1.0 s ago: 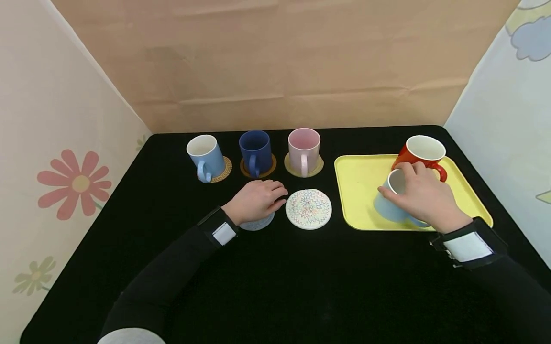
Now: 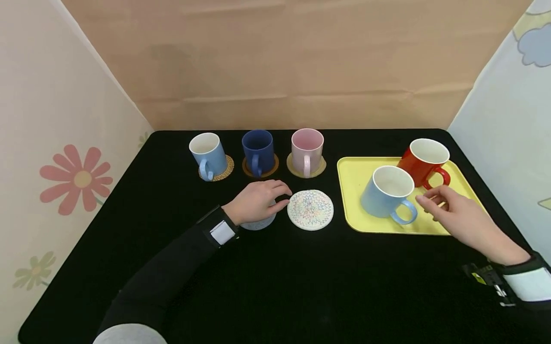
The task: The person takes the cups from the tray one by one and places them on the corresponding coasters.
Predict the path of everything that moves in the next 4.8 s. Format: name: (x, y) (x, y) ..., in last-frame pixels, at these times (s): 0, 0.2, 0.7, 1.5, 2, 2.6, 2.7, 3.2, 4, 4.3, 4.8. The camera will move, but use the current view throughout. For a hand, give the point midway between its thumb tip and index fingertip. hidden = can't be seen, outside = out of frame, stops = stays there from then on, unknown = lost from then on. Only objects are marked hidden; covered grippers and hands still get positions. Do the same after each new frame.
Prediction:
wide light blue mug: (387, 192) (387, 192) (377, 193) (371, 193) (372, 192) (372, 192) (371, 191) (371, 191) (340, 188) (310, 194) (270, 194)
left hand: (293, 201) (293, 203) (293, 207) (339, 197) (368, 205) (372, 212) (370, 211) (369, 212) (336, 212) (307, 218) (269, 219)
right hand: (425, 203) (417, 218) (377, 225) (386, 225) (394, 238) (394, 237) (395, 238) (394, 238) (395, 236) (394, 235) (334, 216)

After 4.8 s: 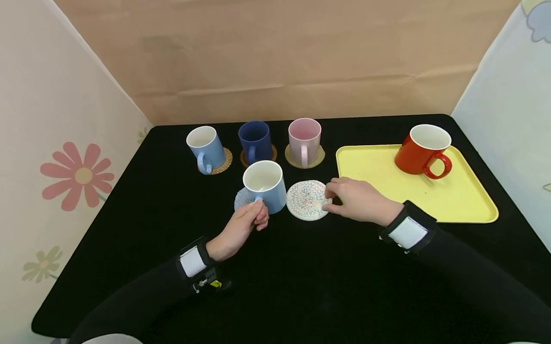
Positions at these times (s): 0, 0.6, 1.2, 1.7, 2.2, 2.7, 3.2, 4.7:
wide light blue mug: (264, 187) (246, 187) (247, 190) stops
left hand: (264, 212) (247, 213) (250, 216) (253, 217) (251, 217) (255, 217) (239, 211) (298, 236)
right hand: (332, 208) (270, 200) (267, 201) (267, 203) (267, 203) (269, 202) (294, 200) (466, 149)

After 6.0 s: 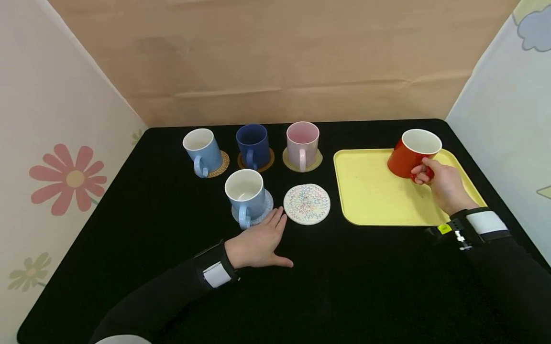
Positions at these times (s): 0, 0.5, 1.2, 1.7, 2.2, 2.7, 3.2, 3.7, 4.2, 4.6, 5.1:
red mug: (414, 154) (413, 153) (396, 153) (342, 174) (317, 184) (313, 188) (314, 190) (313, 190) stops
right hand: (429, 163) (430, 164) (415, 166) (363, 195) (337, 205) (330, 210) (326, 212) (328, 218) (319, 220) (315, 220) (311, 221)

